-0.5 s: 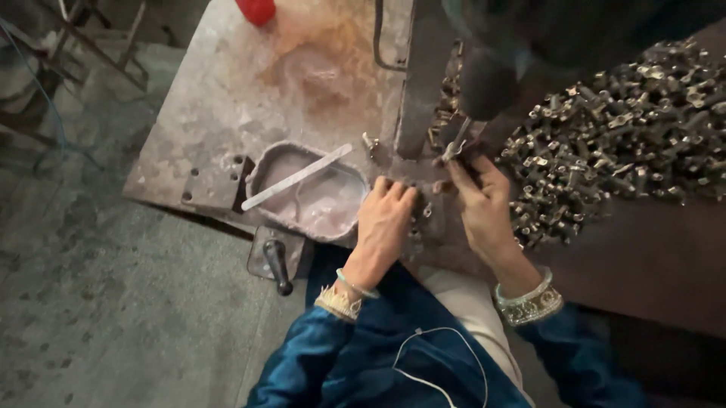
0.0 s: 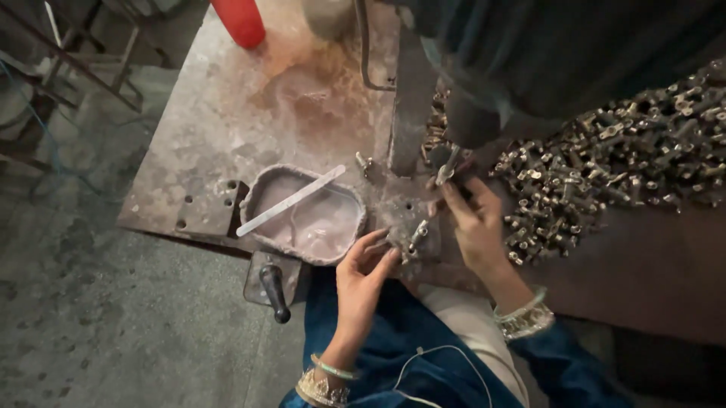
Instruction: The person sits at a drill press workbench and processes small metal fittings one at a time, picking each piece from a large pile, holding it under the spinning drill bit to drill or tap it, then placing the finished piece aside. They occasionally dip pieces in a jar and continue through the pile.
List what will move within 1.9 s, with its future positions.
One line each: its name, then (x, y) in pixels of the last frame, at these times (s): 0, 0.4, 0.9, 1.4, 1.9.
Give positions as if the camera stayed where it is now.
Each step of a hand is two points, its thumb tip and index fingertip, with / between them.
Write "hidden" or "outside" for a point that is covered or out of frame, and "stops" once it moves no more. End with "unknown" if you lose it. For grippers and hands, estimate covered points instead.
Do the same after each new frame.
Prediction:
small metal fitting: (446, 172) (450, 172) (440, 228) (388, 230) hidden
small dark rag: (466, 179) (458, 183) (460, 237) (425, 237) (519, 290)
left hand: (395, 253)/(388, 230) (421, 207)/(425, 186) (369, 164)/(367, 165) (356, 215)/(372, 210) (317, 65)/(314, 63)
right hand: (445, 186)/(436, 177) (445, 198)/(439, 181) (449, 241)/(442, 231) (398, 269)/(405, 238) (506, 302)/(508, 284)

